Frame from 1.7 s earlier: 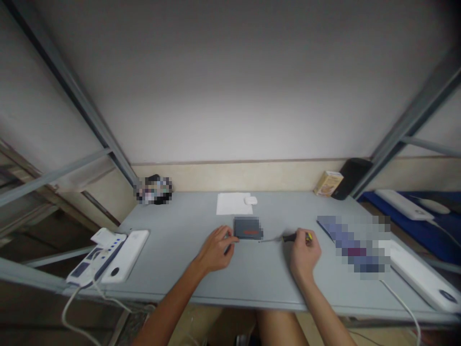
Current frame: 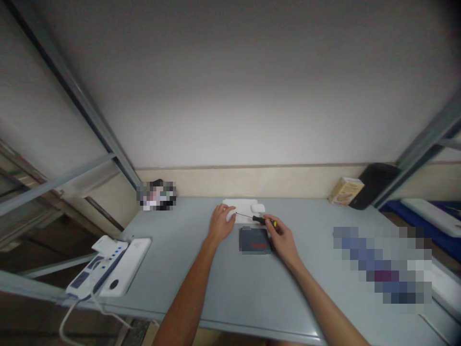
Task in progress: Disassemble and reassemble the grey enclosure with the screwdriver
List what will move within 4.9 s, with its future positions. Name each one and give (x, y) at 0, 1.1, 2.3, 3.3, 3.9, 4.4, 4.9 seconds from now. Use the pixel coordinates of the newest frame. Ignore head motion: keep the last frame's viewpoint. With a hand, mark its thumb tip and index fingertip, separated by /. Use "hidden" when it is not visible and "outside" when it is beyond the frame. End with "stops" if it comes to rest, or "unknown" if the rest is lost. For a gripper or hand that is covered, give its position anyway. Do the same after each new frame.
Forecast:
black and yellow screwdriver: (259, 220) (272, 222) (275, 227) (275, 233) (279, 231) (278, 227) (281, 238)
grey enclosure cover with red lettering: (254, 240) (254, 240) (244, 246) (236, 248) stops
left hand: (233, 214)/(236, 209) (228, 213)/(231, 212) (236, 232)/(243, 225) (244, 232)/(249, 230) (246, 230)/(250, 230) (248, 230)/(250, 228) (230, 214)/(232, 214)
right hand: (266, 221)/(263, 217) (282, 219)/(277, 219) (283, 220)/(279, 225) (283, 224)/(281, 230) (288, 223)/(284, 229) (288, 222)/(283, 225) (289, 229)/(287, 235)

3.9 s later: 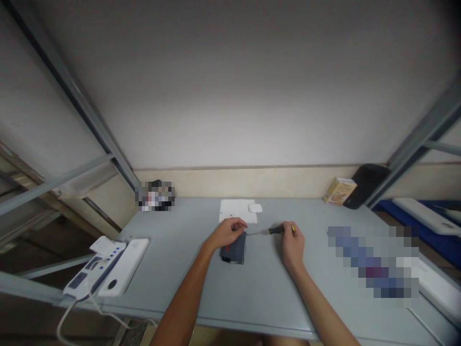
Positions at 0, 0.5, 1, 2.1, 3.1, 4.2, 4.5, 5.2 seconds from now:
black and yellow screwdriver: (275, 230) (275, 226) (277, 237) (270, 244) (270, 243) (277, 237) (275, 230) (272, 244)
left hand: (243, 229)/(247, 229) (246, 229)/(247, 228) (228, 214)/(230, 213) (221, 214)/(224, 213) (239, 223)/(243, 226) (241, 225)/(245, 227) (248, 229)/(251, 228) (238, 221)/(239, 224)
right hand: (284, 222)/(280, 228) (284, 221)/(279, 224) (286, 228)/(283, 234) (276, 232)/(273, 239) (275, 231)/(273, 238) (287, 228)/(282, 234) (285, 227)/(281, 226) (279, 232)/(278, 239)

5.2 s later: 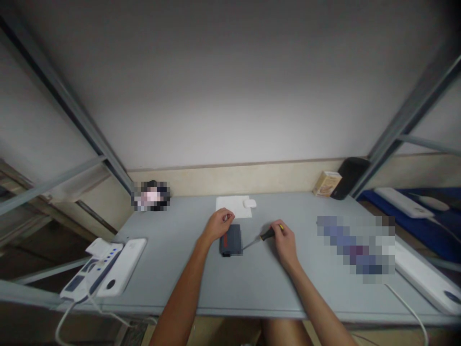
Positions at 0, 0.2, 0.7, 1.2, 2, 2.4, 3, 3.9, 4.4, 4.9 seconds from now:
black and yellow screwdriver: (266, 235) (264, 235) (265, 235) (269, 231) (269, 223) (269, 223) (271, 217) (271, 235) (271, 226) (276, 241)
grey enclosure cover with red lettering: (230, 240) (230, 240) (230, 240) (230, 240) (230, 240) (230, 240) (230, 240) (231, 239) (232, 245) (239, 245)
left hand: (233, 216)/(234, 219) (233, 216)/(234, 219) (233, 216)/(234, 219) (234, 216)/(236, 219) (235, 216)/(237, 216) (222, 212)/(225, 210) (216, 211)/(219, 210) (225, 221)/(229, 222) (229, 259)/(224, 240) (244, 259)/(237, 249)
right hand: (272, 224)/(271, 230) (270, 224)/(270, 231) (271, 224)/(270, 231) (277, 221)/(274, 227) (278, 218)/(275, 219) (278, 218)/(274, 219) (278, 218)/(276, 215) (278, 219)/(275, 229) (282, 218)/(275, 222) (284, 230)/(283, 239)

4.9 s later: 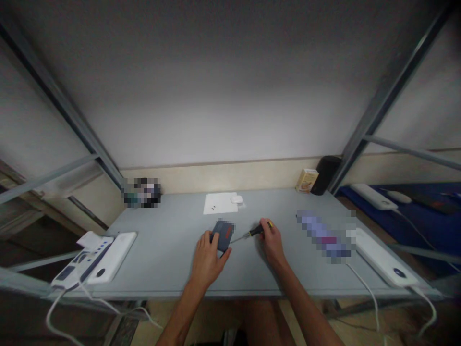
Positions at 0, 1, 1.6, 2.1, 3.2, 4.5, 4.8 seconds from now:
grey enclosure cover with red lettering: (223, 235) (224, 233) (225, 230) (219, 235) (224, 232) (217, 228) (211, 225)
left hand: (226, 248)/(221, 239) (228, 245)/(224, 230) (223, 245)/(227, 225) (213, 251)/(215, 232) (221, 244)/(225, 232) (214, 237)/(215, 226) (209, 235)/(209, 224)

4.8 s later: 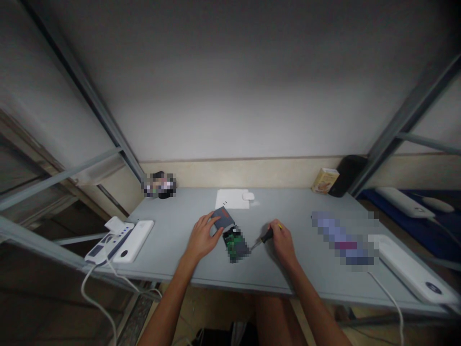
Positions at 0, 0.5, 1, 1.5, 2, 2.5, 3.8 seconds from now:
black and yellow screwdriver: (266, 236) (263, 231) (267, 220) (260, 209) (261, 212) (259, 213) (257, 210)
grey enclosure cover with red lettering: (223, 219) (213, 220) stops
enclosure base with green circuit board: (236, 244) (236, 244) (241, 233) (245, 228) (246, 227) stops
left hand: (221, 229)/(221, 218) (228, 251)/(229, 232) (253, 243)/(239, 223) (256, 243)/(253, 224) (255, 241)/(252, 226) (257, 239)/(252, 227) (256, 236)/(252, 227)
right hand: (272, 222)/(270, 231) (272, 220)/(269, 228) (279, 210)/(271, 213) (259, 196)/(260, 205) (262, 199)/(261, 208) (258, 201)/(258, 209) (266, 201)/(266, 205)

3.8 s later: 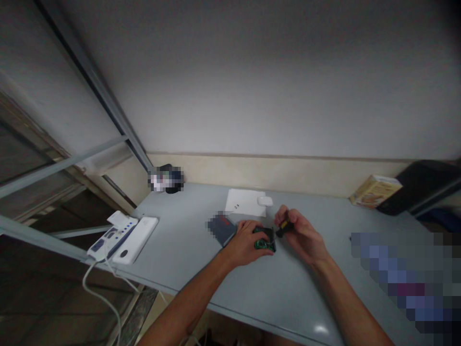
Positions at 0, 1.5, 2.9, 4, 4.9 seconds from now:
black and yellow screwdriver: (282, 230) (285, 221) (279, 222) stops
left hand: (274, 257)/(269, 243) (275, 250)/(270, 238) (268, 249)/(269, 245) (268, 249)/(269, 244) (264, 249)/(269, 244)
right hand: (297, 222)/(294, 225) (296, 204)/(288, 212) (292, 211)/(284, 208) (291, 212)/(284, 210) (289, 216)/(287, 215)

